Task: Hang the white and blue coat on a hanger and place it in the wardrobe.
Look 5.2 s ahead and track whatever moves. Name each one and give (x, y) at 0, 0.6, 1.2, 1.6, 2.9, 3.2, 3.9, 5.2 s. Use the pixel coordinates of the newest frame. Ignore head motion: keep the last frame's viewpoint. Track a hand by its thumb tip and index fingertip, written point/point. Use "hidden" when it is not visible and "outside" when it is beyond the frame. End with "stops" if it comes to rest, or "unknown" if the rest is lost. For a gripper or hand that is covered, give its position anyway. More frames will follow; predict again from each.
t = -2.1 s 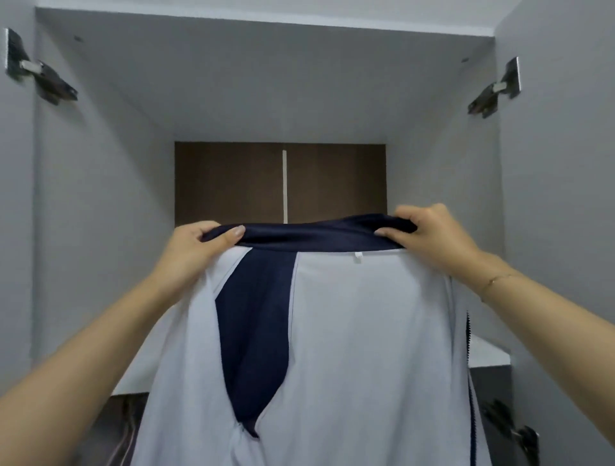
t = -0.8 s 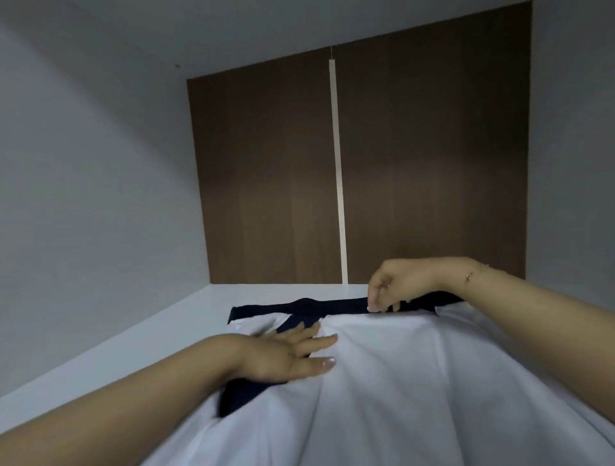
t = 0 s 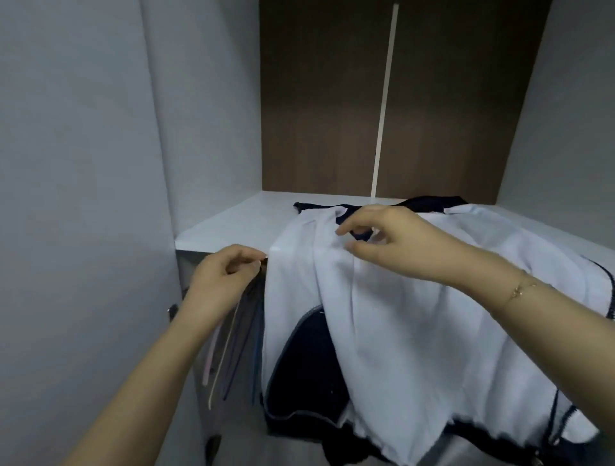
white and navy zip jacket: (423, 322) (423, 322) (423, 322) (423, 322) (423, 322) (423, 322) (418, 329) (379, 310)
dark purple wire hanger: hidden (257, 313) (267, 327) (276, 335) outside outside (533, 260) (416, 212)
blue wire hanger: (258, 346) (258, 346) (246, 322) (240, 317) (239, 346) (239, 346) (239, 346) hidden
left hand: (256, 264)/(267, 258) (237, 395)/(247, 390) (244, 389)/(251, 386) (221, 381)/(225, 372) outside/(247, 442) outside (344, 203)/(323, 200) (378, 182)/(379, 191)
right hand: (345, 243)/(335, 236) (239, 363)/(251, 332) (263, 340)/(283, 336) (275, 336)/(274, 339) outside outside (533, 197)/(552, 235) (411, 166)/(419, 192)

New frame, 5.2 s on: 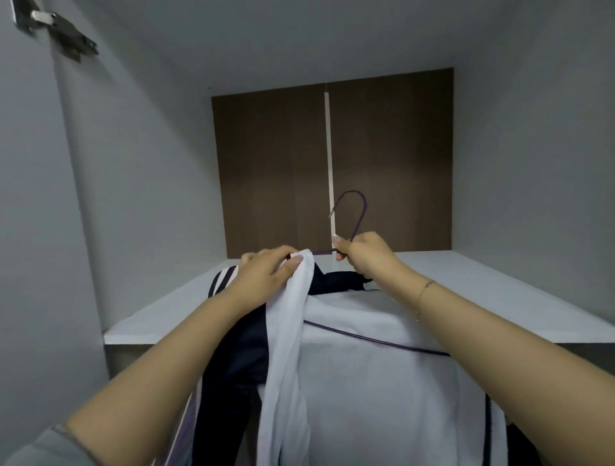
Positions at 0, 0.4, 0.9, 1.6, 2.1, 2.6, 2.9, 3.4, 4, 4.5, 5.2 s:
white and navy zip jacket: (336, 380) (345, 381) (320, 382) (373, 368) (339, 331) (336, 329) (349, 325) (357, 349) (360, 323) (352, 335) (344, 382)
dark purple wire hanger: (341, 279) (338, 288) (340, 290) (341, 267) (349, 245) (351, 233) (365, 191) (344, 241) (350, 250) (349, 257) (345, 270)
left hand: (298, 255)/(303, 263) (296, 271)/(292, 285) (296, 271)/(295, 282) (289, 264)/(291, 270) (287, 224)/(285, 219) (282, 198)/(284, 194) (308, 198)/(308, 198) (309, 242)/(309, 248) (333, 254)/(332, 250) (335, 272)/(335, 259) outside/(320, 435)
right hand: (332, 235)/(340, 260) (407, 276)/(433, 295) (404, 322)/(432, 317) (460, 224)/(463, 240) (462, 219)/(470, 220) (473, 210)/(476, 217) (432, 164)/(427, 158) (374, 248)/(369, 250) (370, 253)/(372, 257) (365, 275)/(368, 276) (367, 421)/(350, 398)

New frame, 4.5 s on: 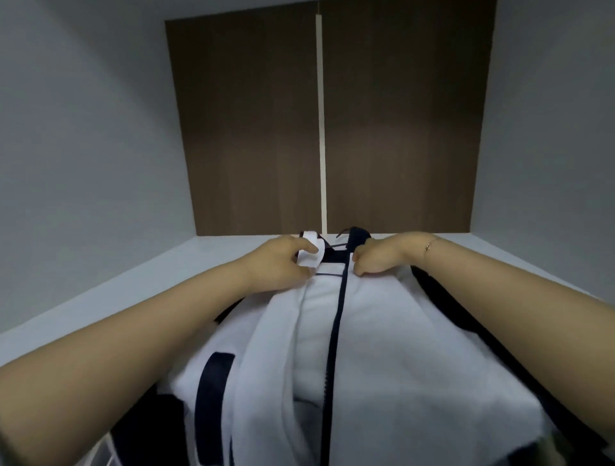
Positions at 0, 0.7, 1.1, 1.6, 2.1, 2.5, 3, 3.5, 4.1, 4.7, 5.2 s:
white and navy zip jacket: (336, 351) outside outside outside outside outside outside outside outside outside outside
dark purple wire hanger: (336, 247) (317, 289) stops
left hand: (315, 269)/(318, 250) outside outside outside outside outside outside outside outside outside outside
right hand: (359, 271)/(362, 271) outside outside outside outside outside outside outside outside outside outside

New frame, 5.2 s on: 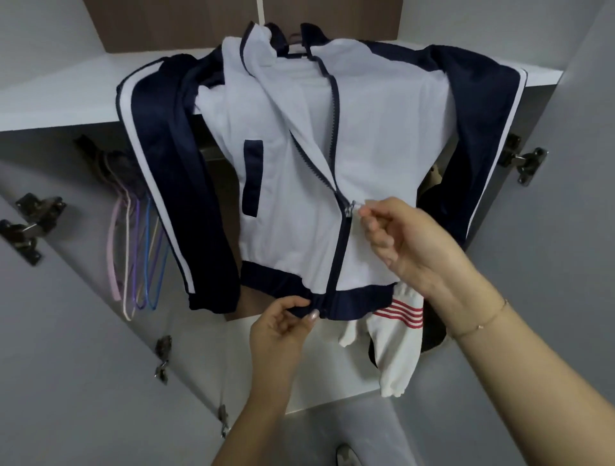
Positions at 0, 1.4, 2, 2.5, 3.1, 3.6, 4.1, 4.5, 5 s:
white and navy zip jacket: (332, 173) (319, 176) (322, 183) (330, 181) (342, 158) (330, 258) (354, 429) (344, 429) (314, 348)
dark purple wire hanger: (295, 43) (295, 43) hidden hidden outside (395, 111) (343, 297) (360, 304) (347, 256)
left hand: (316, 314)/(312, 302) (313, 165)/(318, 168) (294, 221)/(291, 232) (319, 130)/(312, 115) (334, 36)/(295, 58) (340, 186)/(312, 187) (292, 350)/(301, 343) (294, 339)/(281, 303) (314, 276)/(310, 294)
right hand: (363, 206)/(360, 214) (330, 76)/(329, 76) outside outside outside (376, 54)/(389, 113) (316, 273)/(347, 310) (315, 269)/(346, 303) (379, 223)/(362, 214)

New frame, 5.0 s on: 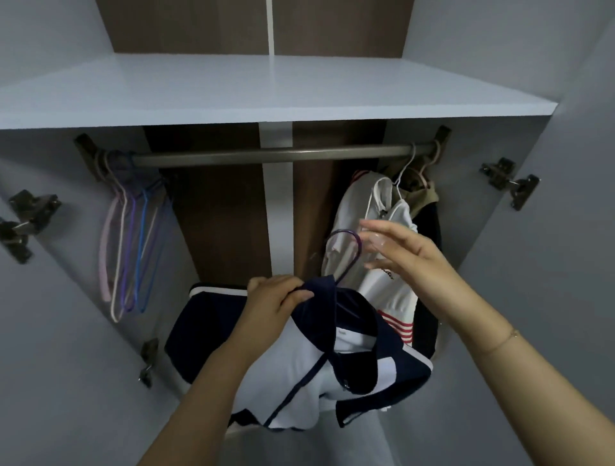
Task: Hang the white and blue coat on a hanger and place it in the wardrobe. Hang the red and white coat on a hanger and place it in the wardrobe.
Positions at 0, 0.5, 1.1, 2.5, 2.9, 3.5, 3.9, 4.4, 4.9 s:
white and navy zip jacket: (303, 360) (353, 324) (400, 269) (385, 259) (371, 249) (361, 244) (362, 238) (371, 232) (371, 232)
dark purple wire hanger: (341, 269) (324, 231) (392, 172) (382, 166) (382, 166) (382, 166) (382, 166) (382, 166) hidden
left hand: (307, 288)/(302, 306) (299, 249)/(294, 264) (311, 255)/(323, 248) (367, 188)/(368, 182) (357, 184)/(362, 187) (359, 187)/(364, 191) (364, 198)/(364, 186) (427, 270)/(445, 261) outside
right hand: (373, 240)/(357, 230) (423, 301)/(422, 320) (459, 237)/(458, 260) (396, 236)/(400, 234) (407, 223)/(405, 236) (403, 230)/(405, 229) (401, 248)/(402, 242) (458, 331)/(451, 309) unknown

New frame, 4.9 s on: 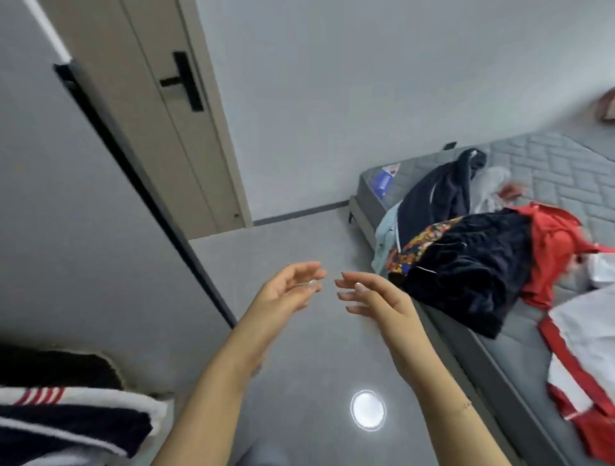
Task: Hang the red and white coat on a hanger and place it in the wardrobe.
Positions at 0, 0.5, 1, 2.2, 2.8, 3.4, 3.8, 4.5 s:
red and white jacket: (584, 356) (584, 356) (584, 356) (603, 348) outside outside (576, 337) outside
left hand: (313, 283)/(321, 266) (530, 262)/(546, 255) outside (581, 362)/(588, 365) outside (607, 306)/(601, 313) (523, 270)/(510, 268) outside
right hand: (357, 289)/(341, 279) (595, 282)/(580, 271) outside outside outside outside (587, 334)/(579, 327) outside

